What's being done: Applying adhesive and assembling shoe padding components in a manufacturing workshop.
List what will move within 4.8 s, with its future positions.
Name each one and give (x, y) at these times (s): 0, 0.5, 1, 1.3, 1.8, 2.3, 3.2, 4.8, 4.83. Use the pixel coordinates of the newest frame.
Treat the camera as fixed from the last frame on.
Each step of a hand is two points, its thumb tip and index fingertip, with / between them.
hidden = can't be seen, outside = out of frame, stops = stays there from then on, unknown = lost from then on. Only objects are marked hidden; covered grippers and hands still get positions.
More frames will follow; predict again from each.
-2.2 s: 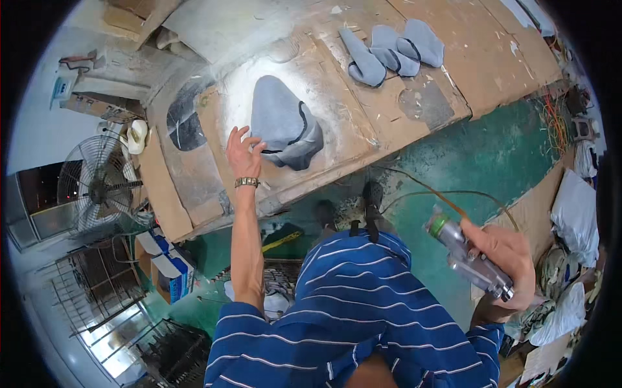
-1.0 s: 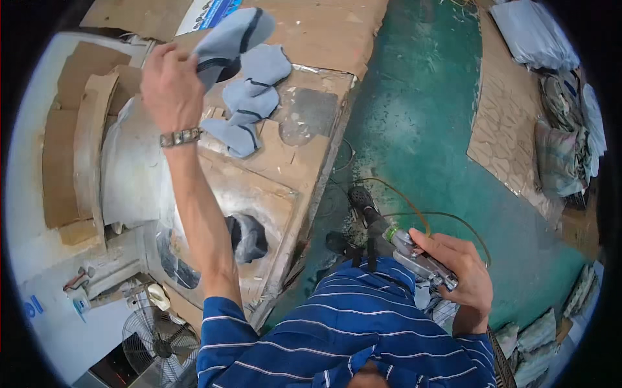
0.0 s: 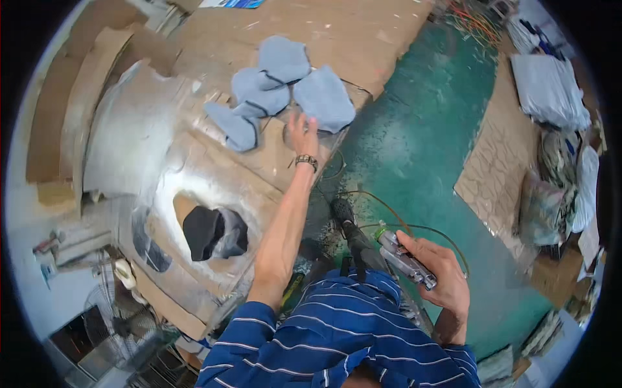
metal spray gun: (406, 260) (339, 320) outside (217, 387) (163, 308) (171, 299) (171, 299) hidden hidden
left hand: (314, 119)/(305, 115) (279, 273)/(282, 262) unknown
right hand: (418, 280)/(404, 234) (353, 332)/(317, 313) outside/(220, 385) outside/(205, 382) (173, 317)/(155, 304) (202, 332)/(186, 328) (198, 326)/(185, 322) (199, 358)/(200, 357) (200, 358)/(201, 358)

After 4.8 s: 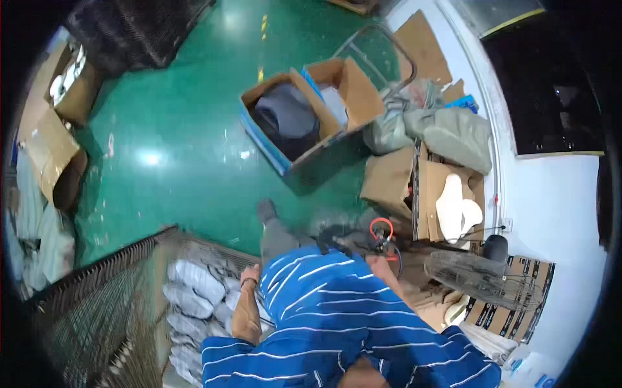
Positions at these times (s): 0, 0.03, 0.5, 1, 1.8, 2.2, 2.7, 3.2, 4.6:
stack of grey fabric covers: (334, 104) (334, 104) (334, 104) (334, 104) (334, 104) (333, 97) (336, 101) (337, 90) (307, 128)
stack of grey fabric covers: hidden hidden hidden hidden hidden hidden hidden (348, 82) (336, 95)
left hand: (258, 263)/(252, 268) (255, 256)/(251, 262) (233, 174)/(233, 182) (241, 195)/(244, 203) (311, 158)/(310, 172) (313, 158)/(311, 172) (322, 136)/(319, 148) (339, 100)/(326, 100) (315, 129)/(297, 144)
right hand: (369, 264)/(366, 266) (367, 263)/(365, 265) (352, 262)/(355, 263) (370, 214)/(368, 215) (338, 120)/(344, 126) (337, 113)/(345, 117) (334, 115)/(338, 115) (346, 101)/(342, 106) (341, 92)/(346, 91)

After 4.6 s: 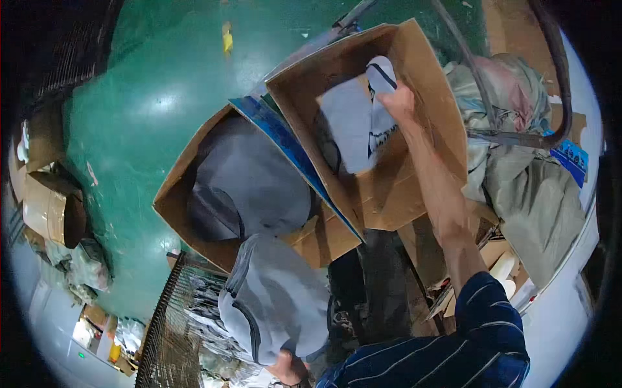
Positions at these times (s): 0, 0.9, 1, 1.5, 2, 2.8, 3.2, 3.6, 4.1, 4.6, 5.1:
stack of grey fabric covers: (275, 296) (374, 165) (370, 140) (353, 164) (349, 272) (286, 386) (329, 385) outside outside outside (391, 387)
stack of grey fabric covers: (364, 114) (508, 273) (496, 269) (512, 270) outside outside outside outside outside outside outside
left hand: (277, 350)/(259, 335) (378, 229)/(351, 200) (372, 176)/(356, 166) (356, 163)/(347, 165) (360, 317)/(317, 271) outside outside outside outside outside outside
right hand: (379, 94)/(390, 85) (492, 293)/(500, 278) (488, 293)/(498, 286) (484, 289)/(484, 279) (450, 362)/(470, 341) outside outside outside outside outside outside

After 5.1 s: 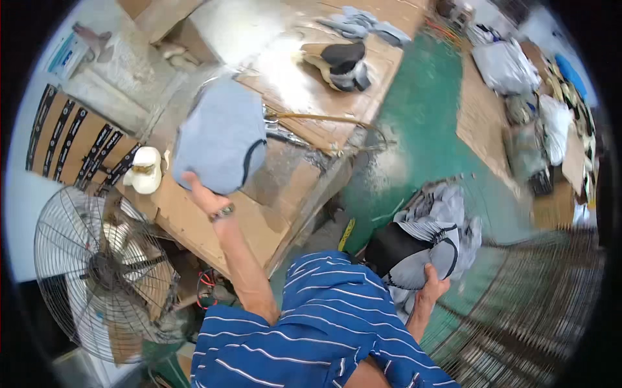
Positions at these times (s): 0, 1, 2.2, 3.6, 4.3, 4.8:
stack of grey fabric covers: (221, 136) (248, 165) stops
stack of grey fabric covers: (413, 252) (364, 91) (339, 64) (337, 46) (342, 79) (340, 82)
left hand: (190, 169)/(193, 159) (334, 98)/(359, 93) (342, 55)/(331, 52) (315, 34)/(315, 31) (333, 84)/(332, 87) (329, 82)/(327, 87)
right hand: (431, 267)/(440, 259) (394, 92)/(385, 80) (378, 36)/(354, 53) (354, 10)/(343, 16) (364, 55)/(356, 61) (358, 59)/(352, 66)

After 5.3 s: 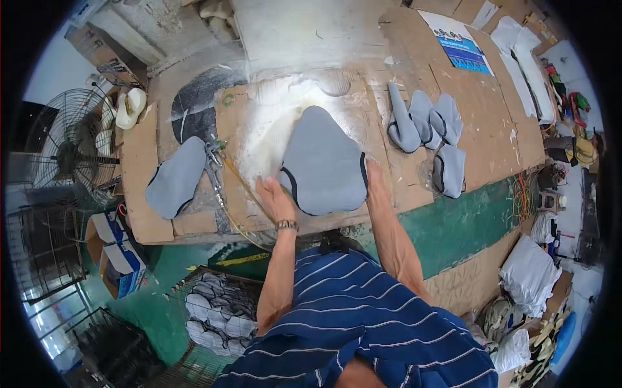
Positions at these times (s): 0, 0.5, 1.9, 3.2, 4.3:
stack of grey fabric covers: (177, 178) (177, 178) (177, 178) (168, 187) (323, 177)
left hand: (272, 174)/(262, 175) (313, 183)/(305, 164) (234, 181)/(216, 176) (154, 211)/(156, 198) (259, 215)/(285, 185)
right hand: (364, 155)/(360, 157) (372, 156)/(375, 154) (344, 164)/(348, 152) (232, 238)/(231, 223) (379, 184)/(360, 175)

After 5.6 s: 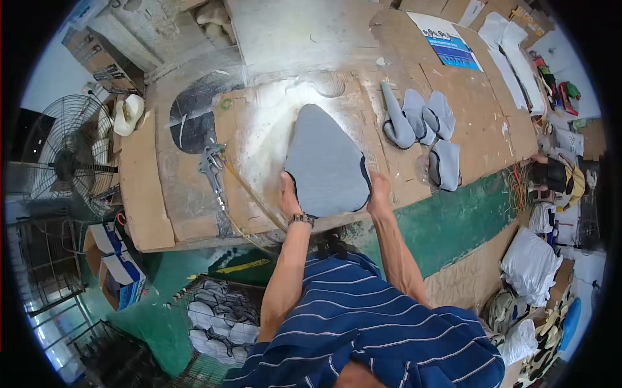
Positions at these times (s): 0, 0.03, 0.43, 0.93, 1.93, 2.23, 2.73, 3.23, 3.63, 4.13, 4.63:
stack of grey fabric covers: (326, 164) (326, 164) (323, 159) (318, 163) (327, 155) (329, 158) (332, 165) (327, 166) (321, 157) stops
left hand: (283, 172)/(294, 177) (284, 172)/(295, 178) (282, 168)/(293, 184) (327, 212)/(325, 181) (324, 203)/(324, 159) (322, 203)/(322, 158) (319, 217)/(317, 164) (320, 221)/(343, 189) (310, 211)/(333, 173) (312, 198)/(323, 156) (304, 199)/(324, 162)
right hand: (369, 170)/(365, 175) (369, 172)/(364, 177) (366, 163)/(359, 168) (365, 162)/(360, 170) (375, 165)/(361, 168) (345, 191)/(334, 189) (347, 199)/(340, 198) (358, 194)/(353, 196) (349, 188)/(348, 184) (336, 173)/(340, 163) (344, 201)/(336, 166)

